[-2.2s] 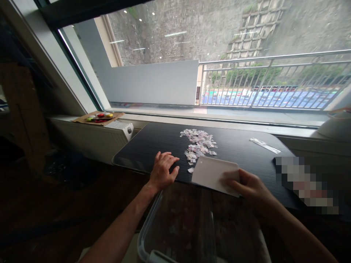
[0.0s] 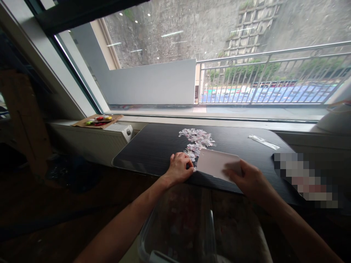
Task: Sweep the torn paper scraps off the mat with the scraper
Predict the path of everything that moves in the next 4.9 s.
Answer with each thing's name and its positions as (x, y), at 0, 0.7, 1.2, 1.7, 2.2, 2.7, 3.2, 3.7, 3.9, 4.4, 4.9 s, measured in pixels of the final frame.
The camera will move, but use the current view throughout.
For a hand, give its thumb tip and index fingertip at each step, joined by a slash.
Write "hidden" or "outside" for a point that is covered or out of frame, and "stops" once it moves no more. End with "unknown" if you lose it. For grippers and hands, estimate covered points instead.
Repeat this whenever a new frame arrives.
left hand: (192, 169)/(192, 170) (182, 170)/(182, 172) (193, 169)/(192, 171) (189, 164)/(189, 168) (187, 168)/(186, 172) (181, 166)/(178, 169) (186, 176)/(191, 175) (184, 177)/(186, 178) (185, 178)/(186, 177) (187, 172)/(185, 173) (184, 171)/(183, 172)
right hand: (224, 169)/(225, 169) (219, 168)/(219, 167) (225, 168)/(224, 168) (230, 170)/(230, 169) (219, 169)/(219, 169) (220, 170)/(220, 170) (221, 171)/(221, 170) (217, 169)/(218, 169) (219, 173)/(218, 171) (227, 174)/(226, 172) (230, 176)/(230, 173)

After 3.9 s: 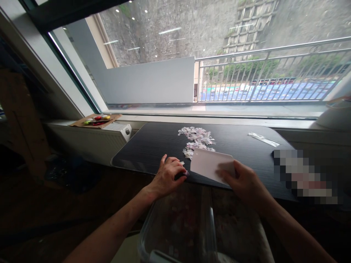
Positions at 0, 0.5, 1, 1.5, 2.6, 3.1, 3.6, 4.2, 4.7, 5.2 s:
flat pale plastic scraper: (212, 165) (220, 166) (224, 166) (230, 166) (246, 160) (226, 163) (207, 166) (212, 171) (208, 166) (208, 170)
left hand: (185, 177)/(186, 175) (187, 171)/(185, 171) (184, 170)/(183, 171) (187, 163)/(185, 164) (204, 167)/(203, 170) (160, 154)/(162, 153) stops
right hand: (219, 171)/(218, 169) (227, 172)/(226, 170) (231, 173)/(230, 171) (236, 172)/(235, 169) (252, 167)/(252, 166) (231, 170)/(231, 167) (213, 171)/(212, 168) (221, 173)/(218, 170) (215, 169)/(214, 167) (217, 171)/(215, 167)

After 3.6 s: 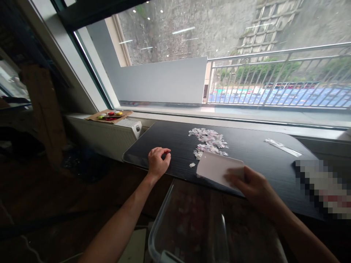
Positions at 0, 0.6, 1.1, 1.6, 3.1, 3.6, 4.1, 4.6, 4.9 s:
flat pale plastic scraper: (220, 169) (225, 176) (220, 169) (220, 173) (217, 164) (213, 170) (257, 175) (256, 172) (256, 171)
right hand: (226, 175)/(225, 172) (235, 179)/(231, 175) (229, 174)/(226, 171) (230, 175)/(227, 171) (225, 169)/(224, 166) (221, 173)/(220, 170) (260, 178)/(263, 178) unknown

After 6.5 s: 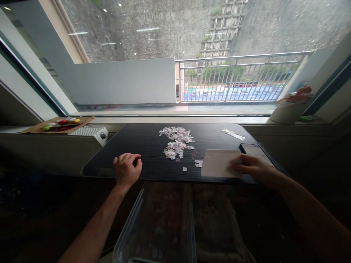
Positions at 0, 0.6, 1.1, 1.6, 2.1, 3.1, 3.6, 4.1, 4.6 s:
flat pale plastic scraper: (222, 163) (221, 162) (228, 164) (215, 153) (197, 152) (193, 167) (191, 168) (193, 169) (201, 163)
left hand: (140, 159)/(141, 158) (140, 159)/(142, 158) (140, 159)/(142, 158) (159, 164)/(164, 161) (152, 162)/(155, 159) stops
right hand: (230, 165)/(227, 162) (230, 166)/(229, 164) (234, 165)/(232, 164) (219, 159)/(220, 157) (200, 158)/(201, 156) (197, 169)/(199, 164) (196, 170)/(198, 165) (198, 172)/(200, 167) (206, 166)/(209, 164)

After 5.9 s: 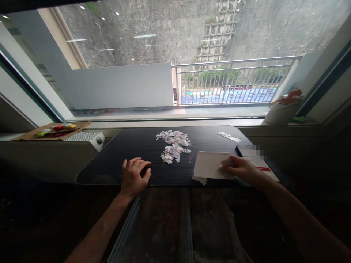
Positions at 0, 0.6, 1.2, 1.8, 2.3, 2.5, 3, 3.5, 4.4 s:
flat pale plastic scraper: (213, 165) (215, 166) (206, 156) (203, 161) (200, 168) (197, 170) (197, 171) (192, 160) (198, 160)
left hand: (148, 168)/(151, 165) (148, 168)/(151, 165) (149, 168)/(151, 165) (149, 169)/(151, 165) (149, 169)/(152, 167) (152, 174)/(154, 172) (150, 182)/(153, 178) (147, 188)/(154, 182) (147, 188)/(155, 180)
right hand: (220, 168)/(220, 164) (224, 169)/(225, 166) (209, 158)/(213, 158) (206, 168)/(209, 167) (204, 173)/(205, 169) (203, 174)/(204, 170) (201, 176)/(204, 172) (196, 165)/(198, 164) (203, 166)/(205, 163)

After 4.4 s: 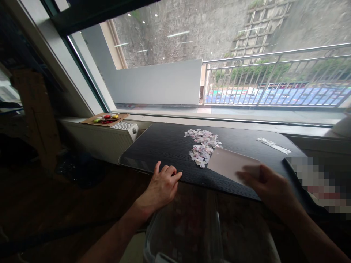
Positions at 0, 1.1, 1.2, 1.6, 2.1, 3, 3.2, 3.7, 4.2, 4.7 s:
flat pale plastic scraper: (233, 166) (230, 166) (229, 165) (228, 167) (247, 168) (229, 169) (232, 170) (233, 168) (243, 170) (229, 176)
left hand: (175, 182)/(182, 176) (183, 168)/(185, 169) (187, 168)/(189, 167) (191, 171)/(196, 169) (201, 176)/(205, 174) (197, 177)/(201, 176) (196, 177)/(200, 176) (183, 170)/(188, 168) (173, 175)/(177, 171) (173, 175)/(178, 171)
right hand: (239, 173)/(242, 171) (234, 171)/(235, 170) (236, 172)/(237, 171) (237, 173)/(238, 172) (253, 175)/(256, 175) (236, 175)/(238, 175) (238, 175)/(240, 176) (239, 174)/(241, 173) (248, 179)/(250, 177) (237, 182)/(240, 181)

